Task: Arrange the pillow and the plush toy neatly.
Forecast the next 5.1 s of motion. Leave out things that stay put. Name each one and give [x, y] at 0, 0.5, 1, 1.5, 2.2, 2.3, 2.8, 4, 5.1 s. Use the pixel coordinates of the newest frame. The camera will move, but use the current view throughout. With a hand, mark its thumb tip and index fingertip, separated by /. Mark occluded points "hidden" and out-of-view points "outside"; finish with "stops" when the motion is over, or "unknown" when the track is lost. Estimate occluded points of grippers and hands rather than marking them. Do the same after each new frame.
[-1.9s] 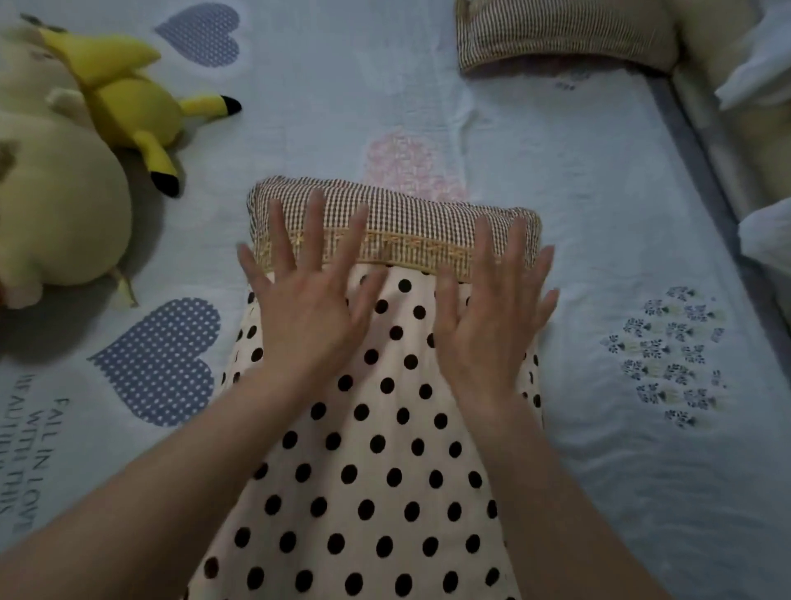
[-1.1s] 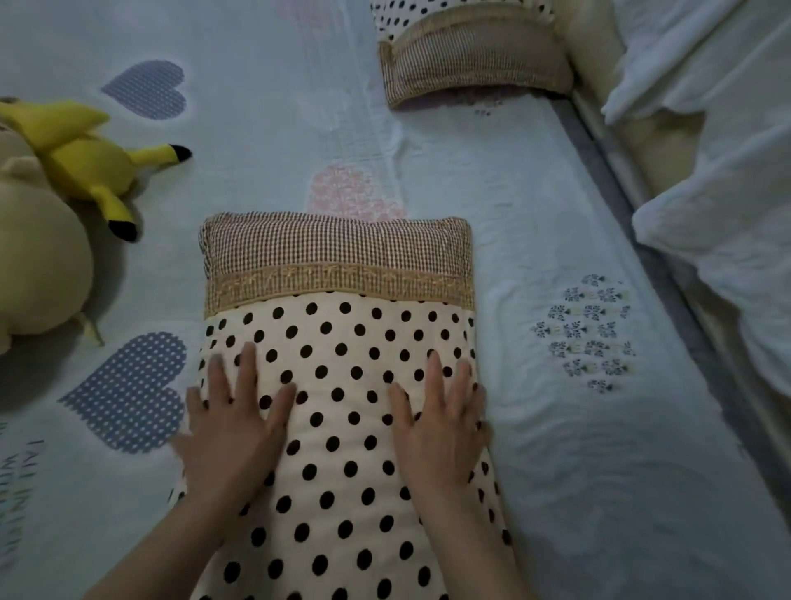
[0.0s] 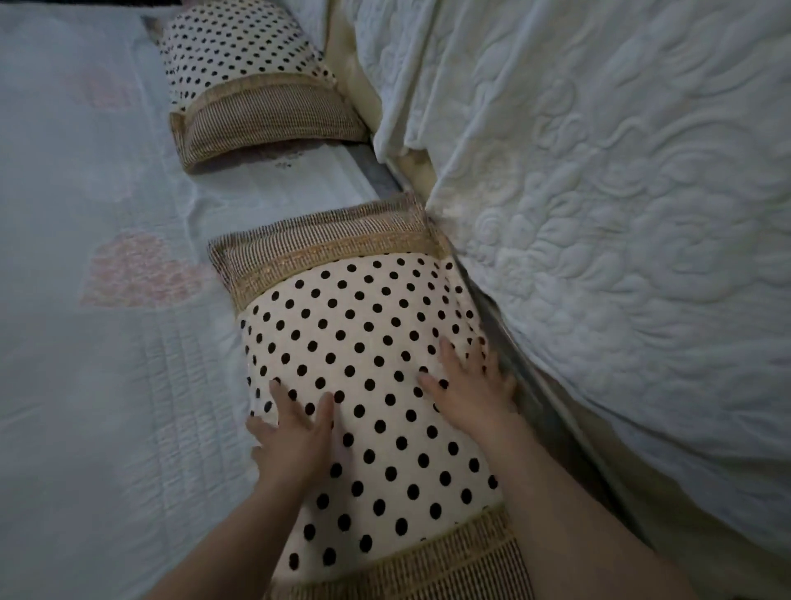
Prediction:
polka-dot pillow with brown checked ends: [377, 396] [370, 386] [366, 342] [384, 339] [392, 337] [392, 336] [384, 307] [404, 241] [404, 241]
left hand: [324, 387]/[269, 371] [329, 367]/[276, 342] [323, 339]/[270, 326] [336, 374]/[316, 329] [333, 358]/[272, 314] [329, 357]/[279, 301] [316, 315]/[277, 277] outside outside
right hand: [420, 361]/[449, 328] [451, 339]/[454, 327] [426, 308]/[441, 300] [360, 346]/[384, 309] [413, 301]/[428, 305] [422, 289]/[423, 295] [393, 253]/[407, 235] [10, 332]/[47, 277] outside

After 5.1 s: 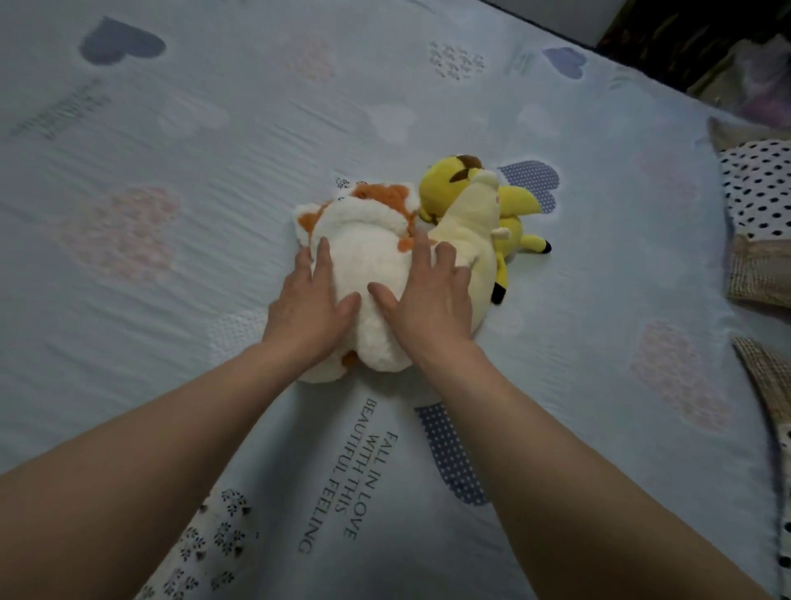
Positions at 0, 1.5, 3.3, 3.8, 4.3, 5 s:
orange and white corgi plush: [361, 278] hidden hidden hidden outside outside

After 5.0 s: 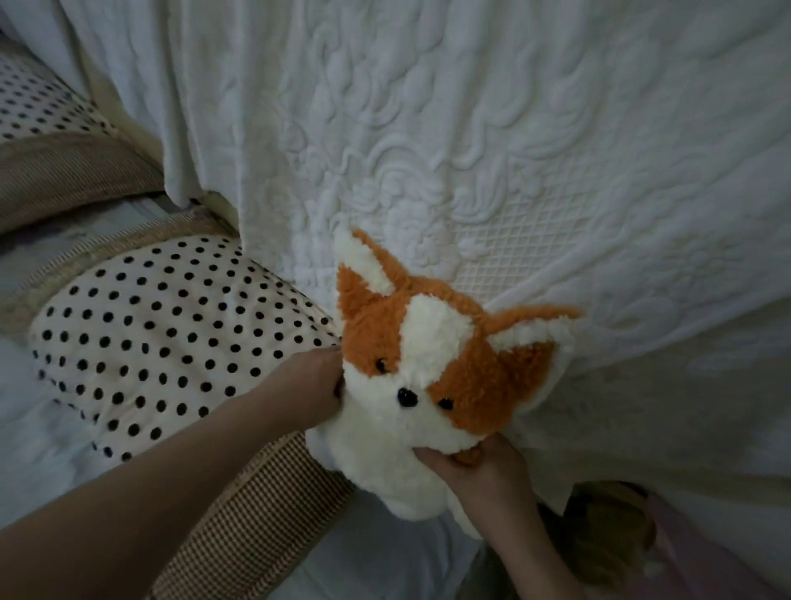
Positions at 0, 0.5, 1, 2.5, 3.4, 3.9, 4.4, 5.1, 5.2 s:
orange and white corgi plush: [414, 408] [248, 252] [125, 116] [126, 148] [121, 166] stops
left hand: [344, 385]/[360, 374] [168, 228]/[178, 219] [45, 70]/[53, 73] [116, 209]/[89, 159] outside outside outside unknown
right hand: [411, 453]/[433, 409] [208, 264]/[238, 243] [113, 108]/[131, 129] [132, 194]/[116, 162] [9, 246]/outside outside outside outside outside

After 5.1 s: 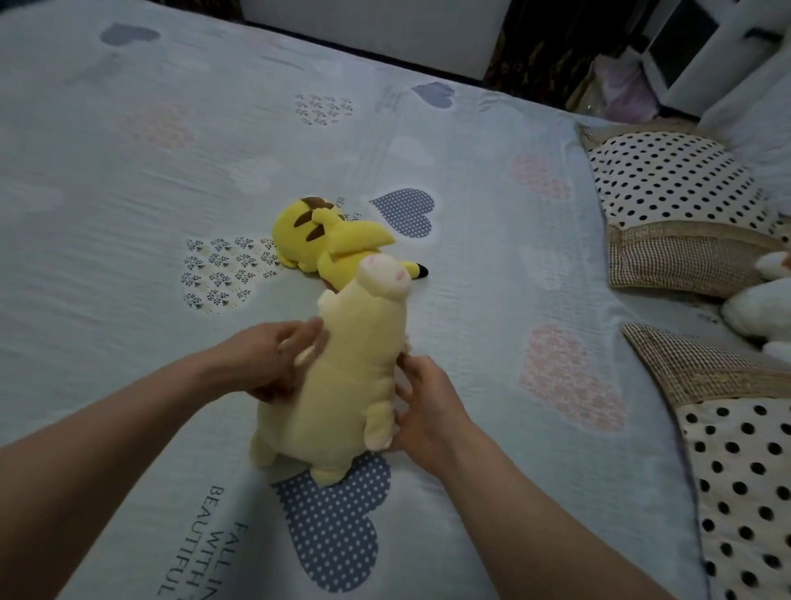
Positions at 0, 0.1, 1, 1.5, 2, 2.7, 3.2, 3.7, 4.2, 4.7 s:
pale yellow pig plush: [346, 377] [354, 397] outside outside outside outside outside outside outside hidden
left hand: [328, 319]/[319, 345] [321, 309]/[329, 362] outside outside outside outside outside outside outside [496, 501]/[474, 449]
right hand: [394, 350]/[368, 362] [418, 354]/[386, 368] outside outside outside outside outside outside outside [549, 539]/[591, 477]

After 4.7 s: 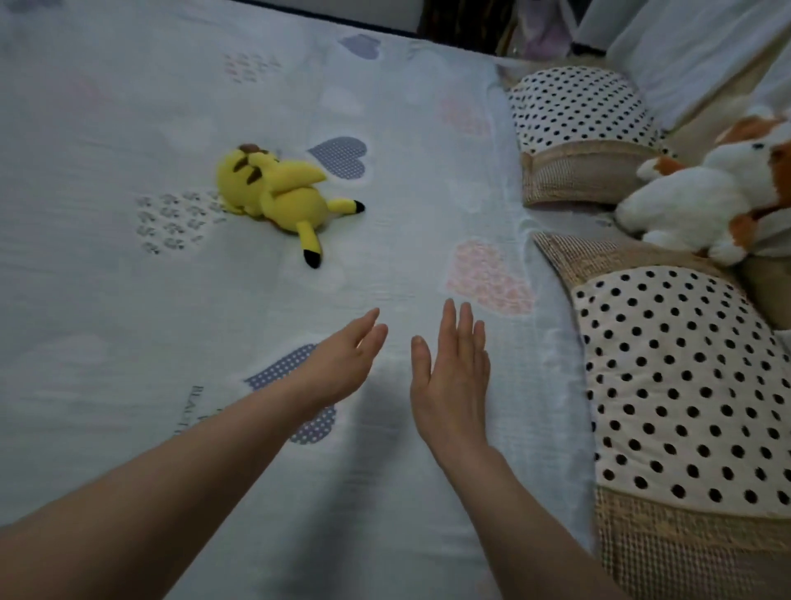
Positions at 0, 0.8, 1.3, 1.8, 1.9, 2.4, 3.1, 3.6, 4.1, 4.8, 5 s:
yellow Pikachu plush: [272, 192] [266, 189] [297, 263] [291, 295] [302, 319] [349, 364] hidden hidden hidden hidden hidden
left hand: [390, 325]/[381, 306] [308, 246]/[309, 237] [342, 345]/[361, 334] [301, 240]/[290, 247] [303, 269]/[291, 277] [348, 340]/[365, 349] unknown
right hand: [425, 340]/[456, 301] [317, 256]/[334, 228] [344, 233]/[353, 240] [348, 281]/[325, 280] [356, 274]/[331, 271] [359, 330]/[407, 306] unknown

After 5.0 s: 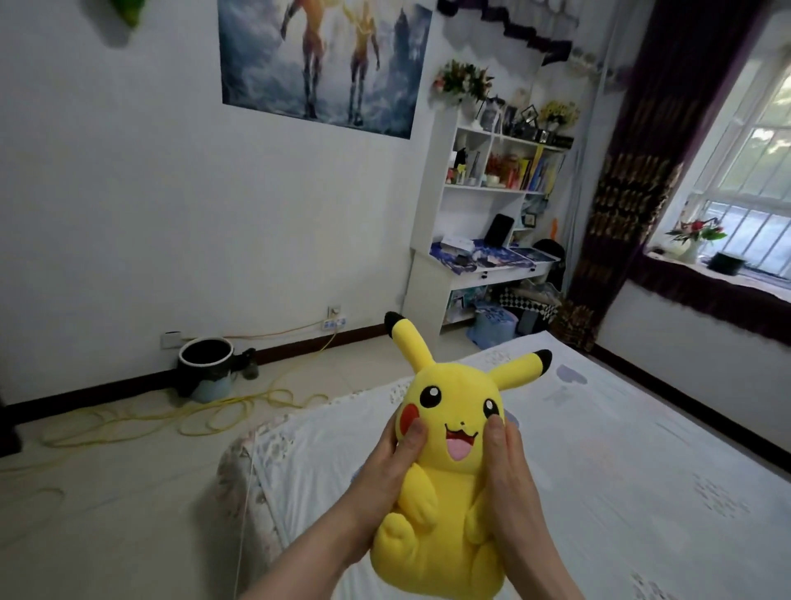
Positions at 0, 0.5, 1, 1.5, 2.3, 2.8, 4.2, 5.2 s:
yellow Pikachu plush: [447, 476] [371, 347] [300, 288] [308, 254] [300, 226] [309, 218] [420, 219] [475, 213]
left hand: [427, 419]/[430, 401] [357, 304]/[373, 304] [289, 256]/[307, 262] [302, 227]/[320, 235] [298, 204]/[317, 216] [312, 199]/[330, 211] [422, 207]/[433, 218] [477, 202]/[486, 209]
right hand: [500, 414]/[484, 403] [405, 300]/[410, 307] [324, 254]/[338, 267] [326, 223]/[341, 237] [316, 205]/[328, 217] [321, 197]/[334, 209] [428, 201]/[439, 211] [485, 200]/[492, 204]

